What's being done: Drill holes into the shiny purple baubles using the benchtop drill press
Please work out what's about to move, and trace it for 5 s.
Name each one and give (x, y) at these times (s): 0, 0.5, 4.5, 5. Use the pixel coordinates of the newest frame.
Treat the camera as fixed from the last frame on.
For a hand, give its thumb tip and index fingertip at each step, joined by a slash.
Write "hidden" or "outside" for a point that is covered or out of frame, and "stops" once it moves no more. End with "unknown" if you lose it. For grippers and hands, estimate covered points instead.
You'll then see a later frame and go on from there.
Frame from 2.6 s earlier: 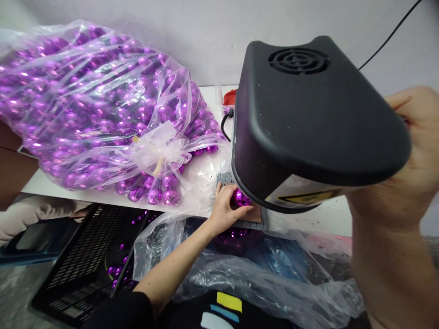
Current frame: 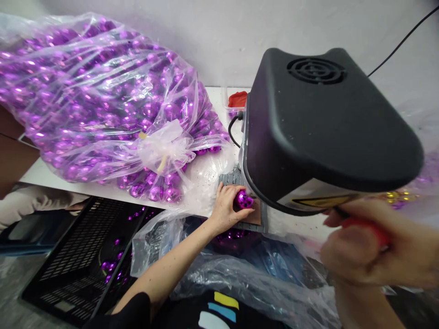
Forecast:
shiny purple bauble: (244, 200) (230, 242) hidden hidden
left hand: (254, 210)/(248, 192) (231, 257)/(245, 224) (220, 160)/(220, 150) (210, 184)/(209, 167)
right hand: (325, 210)/(319, 202) (358, 125)/(347, 136) unknown

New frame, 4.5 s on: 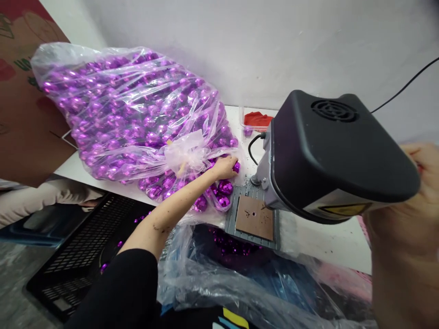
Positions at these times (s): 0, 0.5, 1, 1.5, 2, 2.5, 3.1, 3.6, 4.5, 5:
shiny purple bauble: (223, 203) (223, 203) (214, 201) (237, 214) (245, 214) (247, 206) (255, 210) (303, 230) (258, 244) (231, 208)
left hand: (235, 172)/(236, 162) (228, 193)/(228, 176) (216, 210)/(217, 191) (243, 223)/(239, 202) (253, 221)/(249, 207) (251, 206)/(249, 198) (255, 214)/(254, 202) (242, 211)/(246, 202) (274, 262)/(270, 224) (229, 204)/(236, 203)

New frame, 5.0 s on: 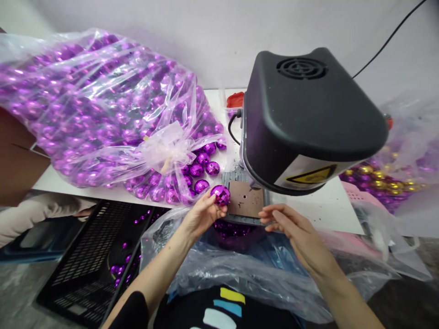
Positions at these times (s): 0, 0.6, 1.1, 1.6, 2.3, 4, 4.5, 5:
shiny purple bauble: (220, 196) (237, 191) (247, 195) (247, 195) (247, 196) (246, 196) hidden hidden
red-handled drill press lever: (388, 122) (388, 122) (388, 122) (388, 122) (383, 198) (406, 162) (398, 142) (390, 124)
left hand: (215, 192)/(224, 190) (243, 196)/(239, 184) (254, 203)/(248, 188) (254, 203)/(250, 187) (256, 205)/(249, 187) (256, 205)/(250, 188) (236, 250)/(244, 219) (216, 170)/(219, 162)
right hand: (272, 211)/(262, 211) (298, 202)/(287, 199) (306, 198)/(297, 197) unknown

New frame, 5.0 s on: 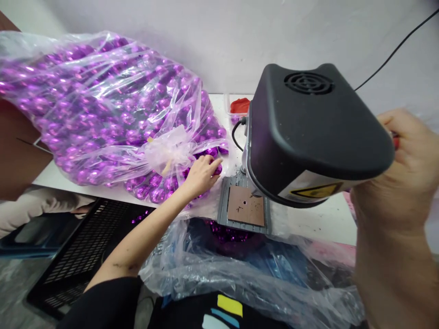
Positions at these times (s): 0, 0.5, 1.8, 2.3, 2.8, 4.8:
shiny purple bauble: (216, 169) (228, 191) (249, 201) (247, 201) (248, 201) (238, 243)
red-handled drill press lever: (395, 141) (390, 141) (395, 141) (400, 143) (361, 242) hidden
left hand: (218, 174)/(222, 167) (226, 182)/(231, 186) (256, 211)/(254, 193) (255, 212)/(251, 192) (255, 212)/(252, 193) (236, 256)/(253, 225)
right hand: (344, 130)/(342, 141) (351, 122)/(341, 142) (349, 127)/(342, 141) (351, 132)/(343, 139) (321, 225)/(321, 214) unknown

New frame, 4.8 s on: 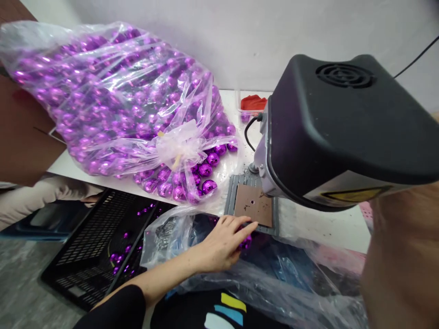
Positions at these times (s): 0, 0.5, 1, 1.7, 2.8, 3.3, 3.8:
shiny purple bauble: (209, 187) (212, 186) (233, 191) (239, 194) (255, 200) stops
red-handled drill press lever: hidden hidden hidden outside outside (386, 207) (348, 247)
left hand: (242, 254)/(260, 225) (216, 191)/(217, 178) (237, 194)/(234, 182) (238, 190)/(240, 185) (263, 212)/(259, 193) stops

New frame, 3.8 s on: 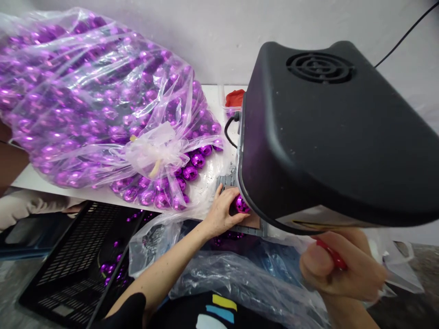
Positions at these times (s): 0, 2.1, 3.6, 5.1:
shiny purple bauble: (190, 173) (232, 198) (241, 205) (242, 205)
red-handled drill press lever: (332, 255) hidden (353, 256) hidden
left hand: (250, 215)/(247, 195) (239, 208)/(237, 190) (252, 214)/(247, 200) (249, 215)/(246, 196)
right hand: (309, 238)/(303, 231) (379, 140)/(355, 150) (318, 238)/(324, 236) (400, 157)/(364, 167)

